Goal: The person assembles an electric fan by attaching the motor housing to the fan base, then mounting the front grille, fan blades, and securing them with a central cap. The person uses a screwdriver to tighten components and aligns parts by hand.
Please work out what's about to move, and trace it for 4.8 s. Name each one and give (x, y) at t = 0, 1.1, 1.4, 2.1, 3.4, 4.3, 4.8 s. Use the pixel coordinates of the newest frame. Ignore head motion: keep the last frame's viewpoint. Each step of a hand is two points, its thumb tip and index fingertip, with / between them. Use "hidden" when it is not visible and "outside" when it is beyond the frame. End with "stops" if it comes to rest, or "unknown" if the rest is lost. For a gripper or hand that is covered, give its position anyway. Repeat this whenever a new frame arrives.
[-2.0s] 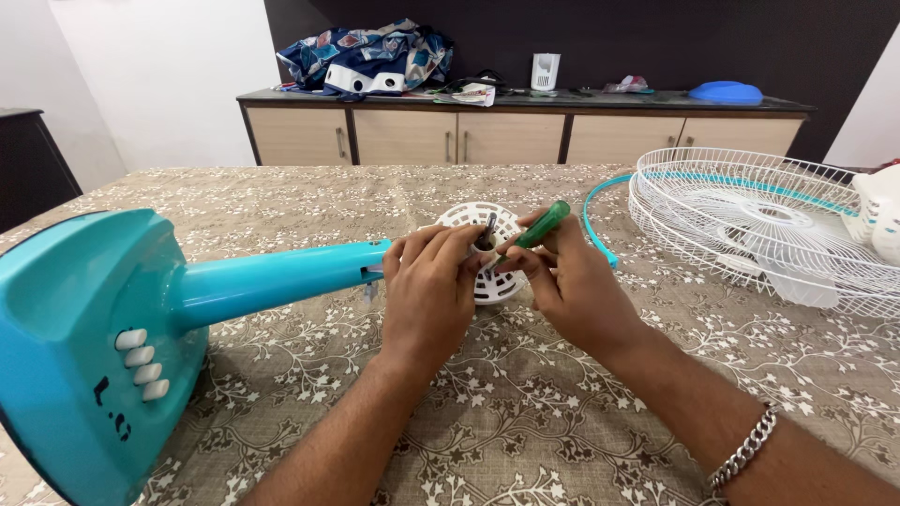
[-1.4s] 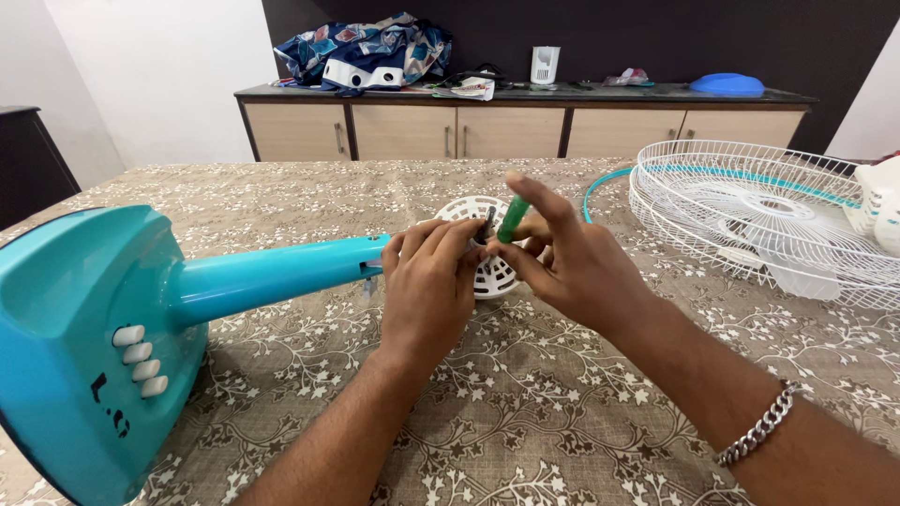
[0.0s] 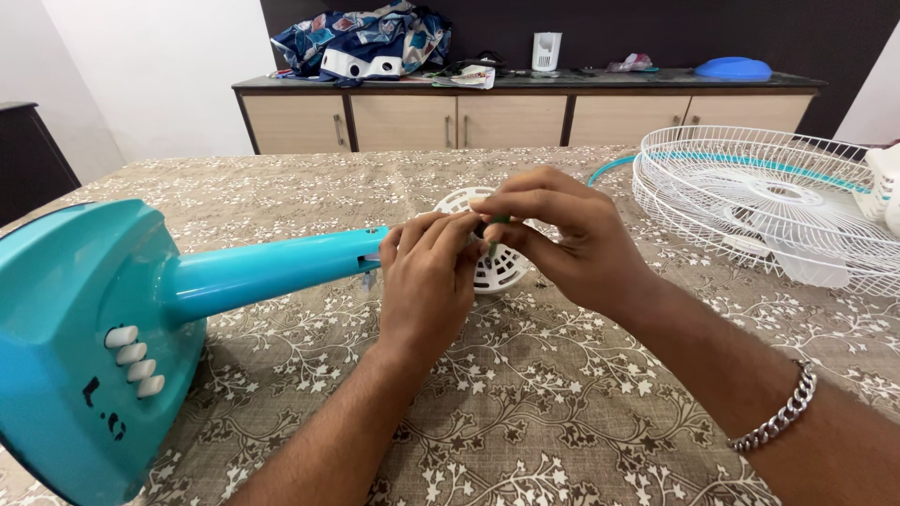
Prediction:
green-handled screwdriver: (495, 242) (503, 228) (501, 238) (494, 233) (500, 236) (509, 223) (501, 229)
right hand: (492, 234)/(474, 205) (522, 219)/(499, 184) (501, 240)/(484, 200) (506, 229)/(481, 190) (508, 245)/(490, 201) (491, 247)/(492, 199) (491, 248)/(498, 215)

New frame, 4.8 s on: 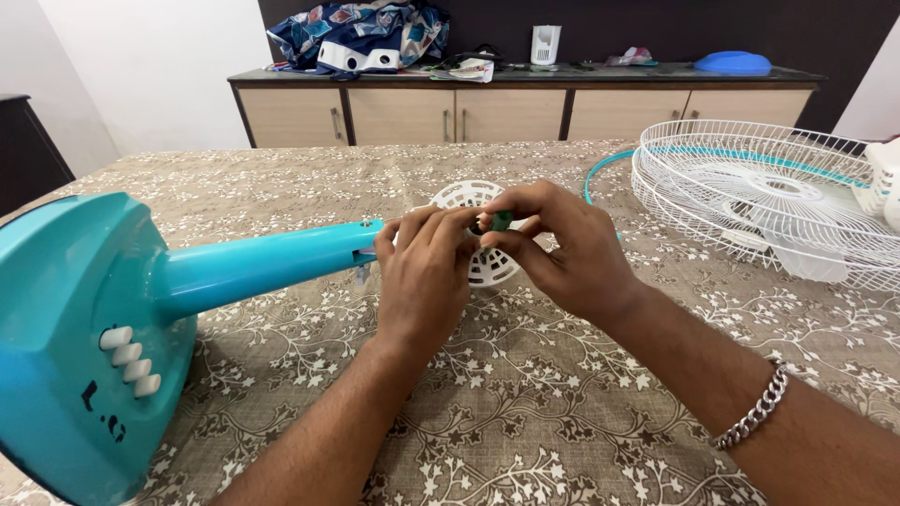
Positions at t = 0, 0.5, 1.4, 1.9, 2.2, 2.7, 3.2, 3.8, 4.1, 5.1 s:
green-handled screwdriver: (499, 222) (514, 214) (555, 268) (555, 258) (576, 206) (523, 216) (536, 209) (572, 162) (529, 206) (494, 231)
left hand: (472, 247)/(472, 214) (474, 243)/(476, 215) (471, 231)/(416, 189) (472, 242)/(441, 191) (471, 243)/(437, 192) (474, 247)/(434, 186) (444, 287)/(428, 198) (448, 289)/(434, 203) stops
right hand: (489, 242)/(495, 208) (499, 233)/(522, 202) (537, 285)/(548, 281) (547, 272)/(548, 268) (564, 194)/(537, 211) (499, 224)/(497, 225) (506, 214)/(503, 210) (521, 158)/(513, 154) (472, 258)/(469, 170) (463, 239)/(454, 220)

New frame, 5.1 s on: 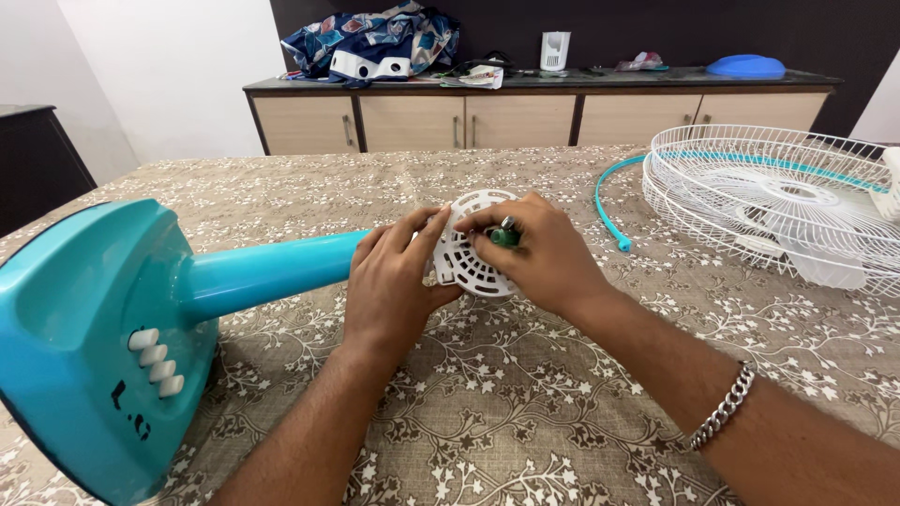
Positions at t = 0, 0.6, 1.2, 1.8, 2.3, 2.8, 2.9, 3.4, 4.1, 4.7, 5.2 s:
green-handled screwdriver: (505, 238) (511, 240) (505, 245) (509, 248) (511, 243) (535, 134) (516, 140) (513, 185) (507, 204) (493, 213) (480, 218)
right hand: (474, 246)/(465, 227) (470, 249)/(472, 228) (466, 259)/(478, 248) (473, 257)/(478, 240) (464, 264)/(477, 231) (542, 118)/(528, 141) (499, 165)/(494, 150) (497, 195)/(507, 179) (479, 217)/(491, 209) (465, 242)/(494, 151) (501, 210)/(468, 166)

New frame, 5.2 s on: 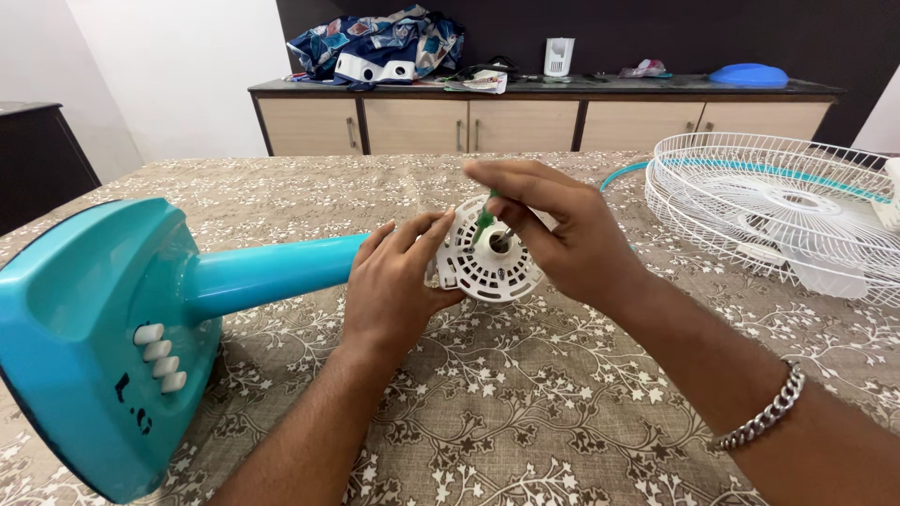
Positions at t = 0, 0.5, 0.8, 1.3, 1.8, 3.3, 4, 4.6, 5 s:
green-handled screwdriver: (484, 221) (484, 219) (481, 231) (489, 225) (481, 232) (465, 200) (458, 210) (467, 208) (522, 175)
right hand: (504, 213)/(473, 170) (479, 231)/(454, 197) (484, 224)/(468, 194) (479, 252)/(464, 202) (492, 228)/(473, 190) (474, 173)/(450, 140) (468, 191)/(448, 151) (464, 223)/(449, 173) (554, 115)/(533, 115)

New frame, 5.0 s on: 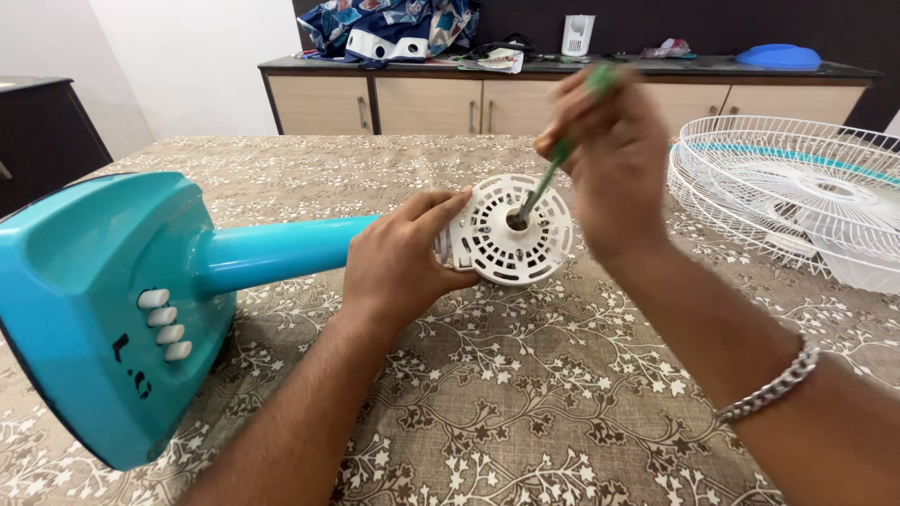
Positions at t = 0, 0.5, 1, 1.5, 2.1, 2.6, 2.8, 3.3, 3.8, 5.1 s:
green-handled screwdriver: (562, 150) (659, 226) (694, 295) stops
turquoise fan base with motor: (222, 261) (221, 267) (219, 263) (217, 260) (217, 262) (216, 262) (216, 259) (219, 258) (231, 240) (232, 237)
white plastic motor cover: outside outside outside outside outside outside outside outside (690, 132) (608, 198)
left hand: (483, 284)/(468, 198) (478, 280)/(472, 197) (473, 277)/(468, 200) (474, 276)/(464, 201) (472, 281)/(466, 204) (468, 283)/(465, 206) (468, 283)/(465, 205) (468, 290)/(462, 201) (451, 318)/(464, 222) (455, 227)/(455, 256)
right hand: (591, 88)/(565, 89) (603, 230)/(589, 202) (638, 248)/(638, 247) outside outside outside outside outside (698, 134)/(718, 92) (590, 210)/(625, 159)

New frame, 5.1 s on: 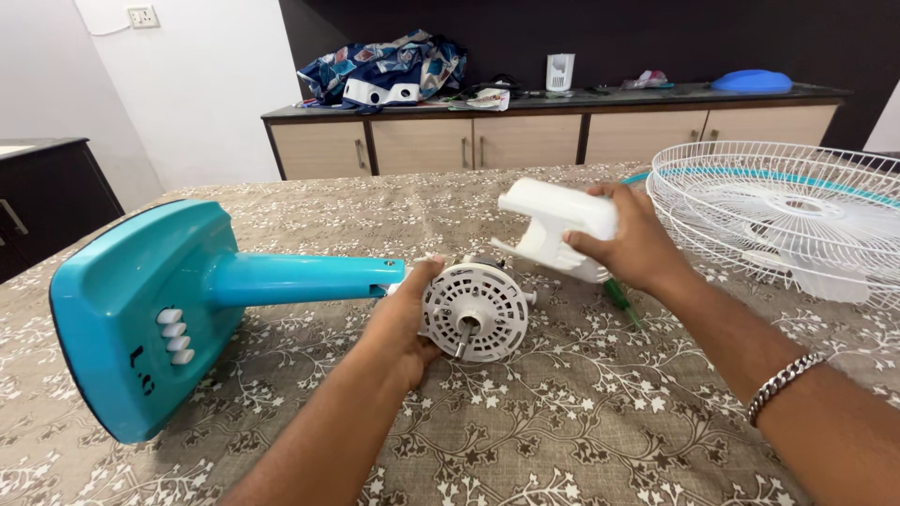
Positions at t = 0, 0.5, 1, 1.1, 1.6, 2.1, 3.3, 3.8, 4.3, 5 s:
turquoise fan base with motor: (236, 281) (229, 274) (211, 256) (214, 251) (210, 240) (213, 243) (238, 235) (225, 223) (223, 223) (239, 219)
white plastic motor cover: (562, 229) (577, 205) (562, 263) (562, 263) (554, 235) (586, 241) (519, 271) (506, 267) (494, 268) (523, 256)
left hand: (439, 261)/(442, 288) (430, 254)/(435, 273) (397, 227)/(418, 238) (400, 224)/(424, 238) (396, 227)/(416, 243) (392, 224)/(417, 237) (410, 231)/(429, 251) (383, 214)/(397, 252) (371, 200)/(399, 230) (370, 190)/(404, 228)
right hand: (564, 238)/(594, 190) (621, 176)/(616, 185) (596, 202)/(563, 254) (599, 209)/(573, 248) (575, 227)/(601, 213) (645, 202)/(599, 273) (557, 219)/(499, 249) (548, 217)/(498, 243) (541, 215)/(492, 242) (572, 217)/(516, 242)

